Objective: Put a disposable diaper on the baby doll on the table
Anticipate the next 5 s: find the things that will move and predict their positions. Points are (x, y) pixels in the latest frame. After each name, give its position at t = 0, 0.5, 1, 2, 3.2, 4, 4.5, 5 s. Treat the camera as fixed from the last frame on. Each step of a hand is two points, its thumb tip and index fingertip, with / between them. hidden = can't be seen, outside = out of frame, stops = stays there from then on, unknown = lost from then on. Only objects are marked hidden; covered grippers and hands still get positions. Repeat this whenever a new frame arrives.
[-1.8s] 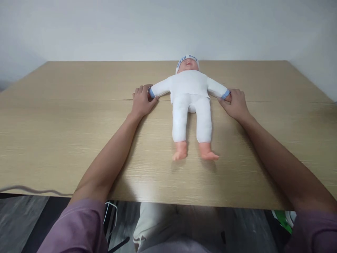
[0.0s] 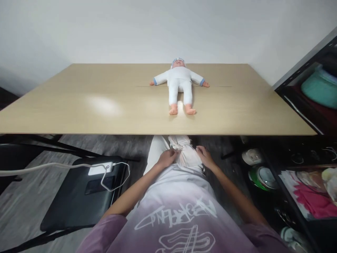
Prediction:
baby doll in white outfit: (180, 80) (180, 80) (180, 80) (180, 80) (177, 75) (182, 67) (180, 68) (178, 72)
white disposable diaper: (185, 152) (193, 165) (189, 135) (181, 130) (181, 133) hidden hidden (179, 105)
left hand: (180, 150)/(176, 155) (190, 160)/(188, 159) (189, 154)/(186, 148) (168, 129)/(169, 126) (185, 86)/(192, 86) (184, 67)/(187, 60) (184, 67)/(186, 61) (185, 75)/(186, 70)
right hand: (196, 148)/(196, 148) (197, 157)/(195, 154) (200, 150)/(200, 147) (176, 128)/(173, 118) (175, 123)/(171, 113) unknown

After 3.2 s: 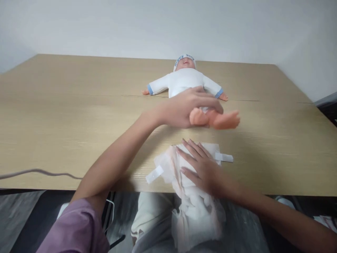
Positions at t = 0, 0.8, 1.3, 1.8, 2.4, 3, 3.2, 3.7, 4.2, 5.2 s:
baby doll in white outfit: (189, 87) (197, 75) (194, 77) (194, 84) (195, 88) (190, 91) (187, 93) (187, 92) (191, 106) (191, 106)
white disposable diaper: (193, 188) hidden hidden (185, 122) (185, 122) (187, 125) (187, 125) (187, 125) (187, 123) (187, 94)
left hand: (206, 119)/(220, 120) (215, 90)/(220, 72) (215, 91)/(219, 74) (215, 106)/(214, 91) (215, 111)/(214, 96) (198, 124)/(207, 99) (168, 133)/(178, 120) (165, 133)/(176, 128) (177, 140)/(179, 125) (183, 71)/(179, 79)

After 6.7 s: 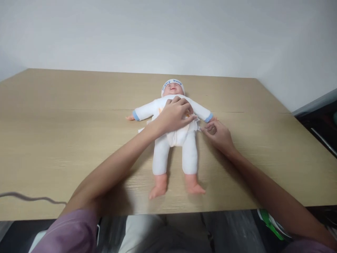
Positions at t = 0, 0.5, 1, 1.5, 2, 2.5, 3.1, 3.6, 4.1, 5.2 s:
left hand: (196, 117)/(191, 115) (195, 122)/(192, 112) (194, 127)/(194, 107) (186, 112)/(190, 102) (149, 125)/(148, 122) (150, 130)/(143, 128) (153, 115)/(144, 123) (166, 107)/(158, 119) (164, 111)/(157, 108) (175, 145)/(168, 145)
right hand: (202, 128)/(207, 129) (203, 129)/(209, 133) (188, 108)/(193, 116) (188, 128)/(181, 116) (188, 124)/(182, 109) (162, 119)/(166, 112) (160, 120)/(166, 108) (160, 120)/(163, 102) (169, 112)/(166, 101) (182, 149)/(183, 149)

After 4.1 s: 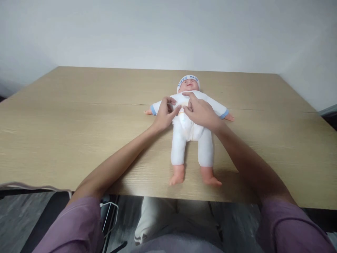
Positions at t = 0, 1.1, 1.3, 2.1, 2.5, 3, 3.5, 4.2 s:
left hand: (181, 106)/(174, 103) (190, 138)/(184, 138) (187, 139)/(185, 139) (189, 137)/(184, 138) (187, 136)/(184, 136) (184, 133)/(181, 135) (184, 134)/(181, 135) (186, 133)/(176, 124)
right hand: (186, 107)/(183, 97) (197, 142)/(198, 142) (196, 143)/(195, 138) (196, 145)/(194, 137) (196, 144)/(195, 138) (198, 137)/(202, 133) (200, 137)/(203, 134) (200, 138)/(200, 135)

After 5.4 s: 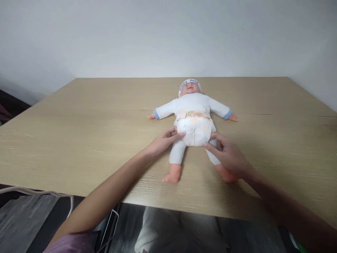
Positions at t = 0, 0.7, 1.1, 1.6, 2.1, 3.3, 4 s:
baby doll in white outfit: (193, 121) (193, 121) (193, 121) (197, 123) (195, 122) outside outside
white disposable diaper: (195, 130) (194, 131) (196, 129) (196, 129) (196, 129) outside outside
left hand: (187, 134)/(187, 135) (186, 134)/(184, 133) (169, 129)/(167, 123) (172, 114)/(170, 104) (172, 113)/(167, 107) outside outside
right hand: (203, 144)/(205, 143) (205, 143)/(206, 141) (223, 130)/(225, 119) (213, 114)/(215, 103) (213, 112)/(215, 107) outside/(204, 249) outside

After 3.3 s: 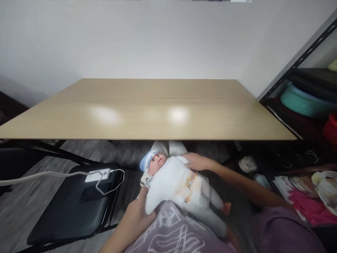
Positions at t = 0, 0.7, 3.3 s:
white disposable diaper: (194, 191) (194, 180) (184, 151)
left hand: (153, 210)/(153, 196) (188, 182)/(189, 176) (201, 201)/(199, 186)
right hand: (185, 166)/(179, 161) (188, 164)/(190, 169) (192, 160)/(191, 158)

